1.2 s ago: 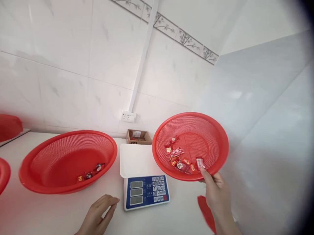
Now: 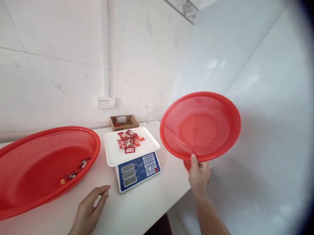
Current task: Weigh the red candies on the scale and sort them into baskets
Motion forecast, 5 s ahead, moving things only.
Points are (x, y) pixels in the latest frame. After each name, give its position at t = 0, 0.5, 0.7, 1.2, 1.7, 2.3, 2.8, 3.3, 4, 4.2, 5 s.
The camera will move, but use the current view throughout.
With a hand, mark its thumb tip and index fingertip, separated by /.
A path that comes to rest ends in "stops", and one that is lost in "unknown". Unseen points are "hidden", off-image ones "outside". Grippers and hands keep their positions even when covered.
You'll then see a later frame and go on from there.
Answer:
red plastic basket: (200, 127) (191, 151) (188, 152) (176, 154) stops
pile of red wrapped candies: (129, 140) (129, 140) (129, 140) (129, 140) (127, 140) (125, 139) (125, 139) (125, 139) (125, 139) (125, 139) (122, 140)
handful of red wrapped candies: hidden hidden hidden hidden hidden (147, 145) (142, 149) (135, 151) (112, 196) (107, 194) (121, 192)
left hand: (108, 194)/(110, 189) (109, 192)/(110, 188) (109, 192)/(110, 188) (108, 191)/(111, 189) (108, 194)/(113, 192) (108, 193)/(113, 192) (108, 193)/(113, 192) (107, 189)/(114, 184) (106, 182)/(125, 181) (114, 197)/(121, 179) (118, 206)/(124, 189)
right hand: (193, 155)/(192, 160) (189, 166)/(188, 164) (189, 167)/(187, 166) (137, 153)/(138, 144) (127, 150)/(126, 148) (140, 139)/(142, 139) (135, 145)/(139, 145) (130, 150)/(133, 151) (103, 204)/(97, 177) (103, 217)/(91, 184) (121, 148)/(122, 138)

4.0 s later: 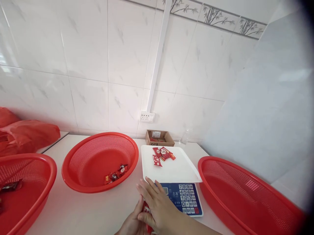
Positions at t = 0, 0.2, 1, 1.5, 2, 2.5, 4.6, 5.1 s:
pile of red wrapped candies: (162, 155) (162, 155) (159, 155) (161, 159) (162, 157) (164, 160) (169, 162) (169, 162)
handful of red wrapped candies: (148, 215) (143, 210) (156, 215) (155, 215) (156, 215) (156, 218) outside outside
left hand: (144, 196)/(161, 205) (150, 218)/(157, 200) (153, 231)/(158, 212) (154, 230)/(159, 213) (155, 232)/(160, 214) (155, 234)/(160, 215) outside outside
right hand: (139, 220)/(136, 186) outside/(132, 192) (157, 164)/(158, 153) (165, 161)/(160, 158) (158, 163)/(156, 156) (165, 164)/(164, 154) unknown

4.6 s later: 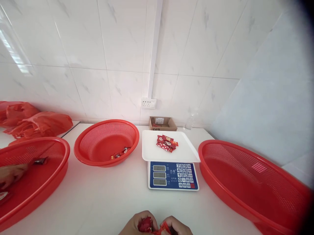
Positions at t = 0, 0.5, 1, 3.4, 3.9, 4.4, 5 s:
handful of red wrapped candies: (153, 227) (151, 232) (152, 225) (151, 221) (157, 215) (163, 209) (152, 198)
left hand: outside/(155, 230) outside/(153, 234) (156, 230)/(155, 218) (153, 206)/(153, 210) unknown

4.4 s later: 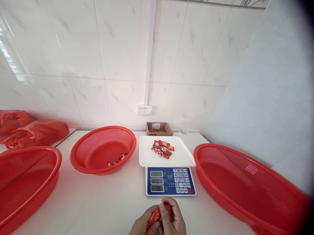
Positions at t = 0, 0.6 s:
handful of red wrapped candies: (160, 216) (149, 205)
left hand: (160, 220)/(164, 206) (146, 194)/(149, 190)
right hand: (163, 203)/(161, 199) (158, 200)/(151, 199)

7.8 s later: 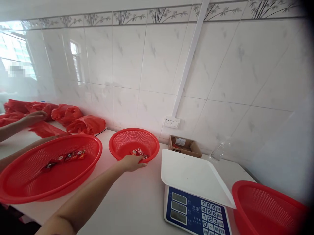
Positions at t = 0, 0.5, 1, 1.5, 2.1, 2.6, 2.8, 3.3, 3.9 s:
orange-red wrapped candy: hidden (174, 182) (179, 169) (177, 166) stops
dark red candy packet: hidden (190, 208) (203, 188) (192, 176) (180, 166) (168, 168) (168, 168) (166, 169) (168, 171)
left hand: (147, 163)/(146, 157) (184, 189)/(189, 185) (180, 169)/(182, 165) (192, 179)/(191, 170) (183, 167)/(182, 165) (170, 169)/(170, 166) (169, 169)/(169, 167) (168, 169)/(169, 166) (170, 173)/(171, 170)

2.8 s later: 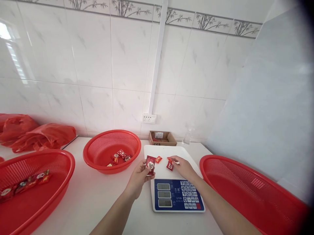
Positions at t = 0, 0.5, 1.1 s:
right hand: (173, 162)/(168, 158) (160, 166)/(157, 158) (175, 166)/(171, 163)

